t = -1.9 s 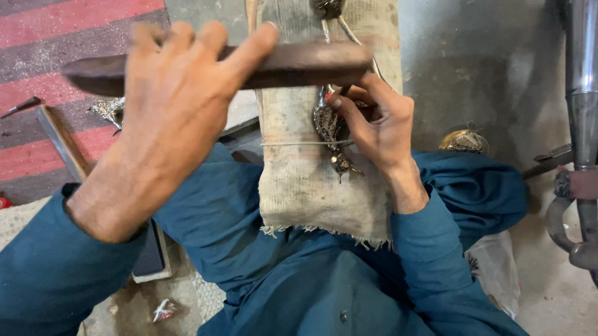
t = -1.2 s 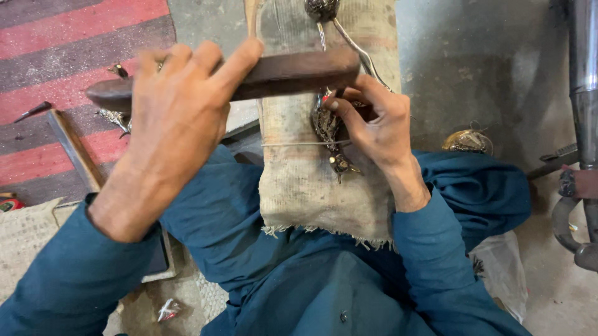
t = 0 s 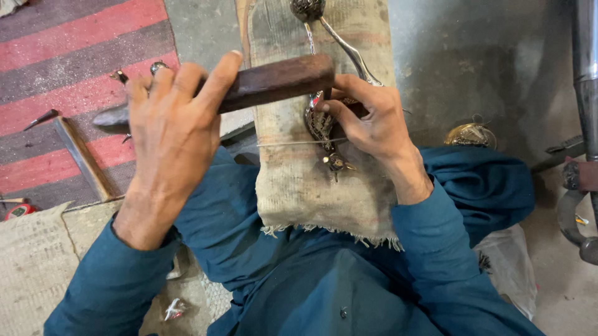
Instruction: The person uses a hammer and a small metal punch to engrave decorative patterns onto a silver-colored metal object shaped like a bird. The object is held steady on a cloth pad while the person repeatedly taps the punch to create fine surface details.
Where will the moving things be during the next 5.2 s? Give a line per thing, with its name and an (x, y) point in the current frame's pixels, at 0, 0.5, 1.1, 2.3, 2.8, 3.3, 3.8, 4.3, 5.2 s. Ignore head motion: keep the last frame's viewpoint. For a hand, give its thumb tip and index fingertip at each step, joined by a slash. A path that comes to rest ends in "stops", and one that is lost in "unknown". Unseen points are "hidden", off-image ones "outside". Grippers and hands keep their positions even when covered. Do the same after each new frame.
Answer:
dark wooden mallet stick: (217, 94) (220, 96) (220, 80) (216, 150) (234, 139) stops
small metal punch with red tip: (323, 95) (321, 97) (320, 94) hidden hidden hidden (399, 83) (418, 162) (346, 66)
engraved silver animal figurine with ball: (336, 112) (336, 112) (336, 112) (336, 112) (336, 112) (344, 103) (346, 103) (348, 103) (340, 101)
thin holding string: (305, 142) (305, 142) (305, 142) (305, 142) (305, 142) (305, 142) (305, 142) (346, 141) (309, 120)
left hand: (210, 91)/(231, 52) (217, 110)/(225, 59) (222, 107)/(219, 47) (223, 172)/(210, 132) (259, 155)/(241, 113) (339, 179)/(341, 148) (308, 155)/(319, 122) (305, 156)/(317, 119) (241, 167)/(223, 148)
right hand: (325, 103)/(322, 79) (325, 103)/(321, 83) (322, 103)/(320, 80) (507, 249)/(535, 259) unknown

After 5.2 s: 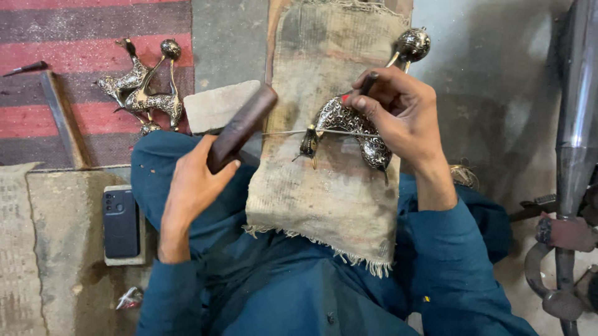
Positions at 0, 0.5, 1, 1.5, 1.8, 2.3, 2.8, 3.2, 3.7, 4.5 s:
dark wooden mallet stick: (232, 138) (238, 126) (244, 76) (263, 60) (270, 55) (266, 72) (248, 71) (253, 75) (246, 68) (260, 55)
small metal punch with red tip: (362, 88) (358, 97) (359, 94) (359, 92) (359, 93) (357, 94) (355, 98) (352, 100) stops
left hand: (235, 164)/(221, 141) (239, 157)/(223, 110) (234, 93)/(268, 30) (250, 72)/(280, 23) (242, 68)/(281, 27) (248, 78)/(277, 26) (247, 82)/(276, 25) (249, 84)/(277, 24) (242, 78)/(279, 29) (241, 80)/(274, 24)

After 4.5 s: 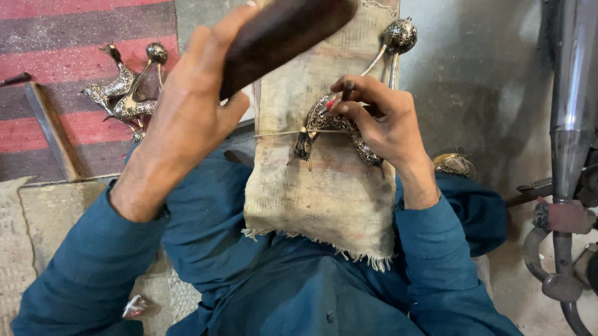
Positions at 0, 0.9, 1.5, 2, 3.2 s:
dark wooden mallet stick: (248, 56) (242, 93) (249, 80) (237, 87) (248, 100)
small metal punch with red tip: (342, 96) (343, 93) (340, 97) (373, 76) (344, 97)
left hand: (230, 82)/(259, 24) (236, 124)/(228, 65) (227, 102)/(251, 42) (222, 117)/(230, 52) (239, 122)/(243, 61)
right hand: (344, 102)/(340, 84) (346, 98)/(341, 82) (339, 102)/(337, 84) (366, 78)/(363, 59) (348, 105)/(342, 85)

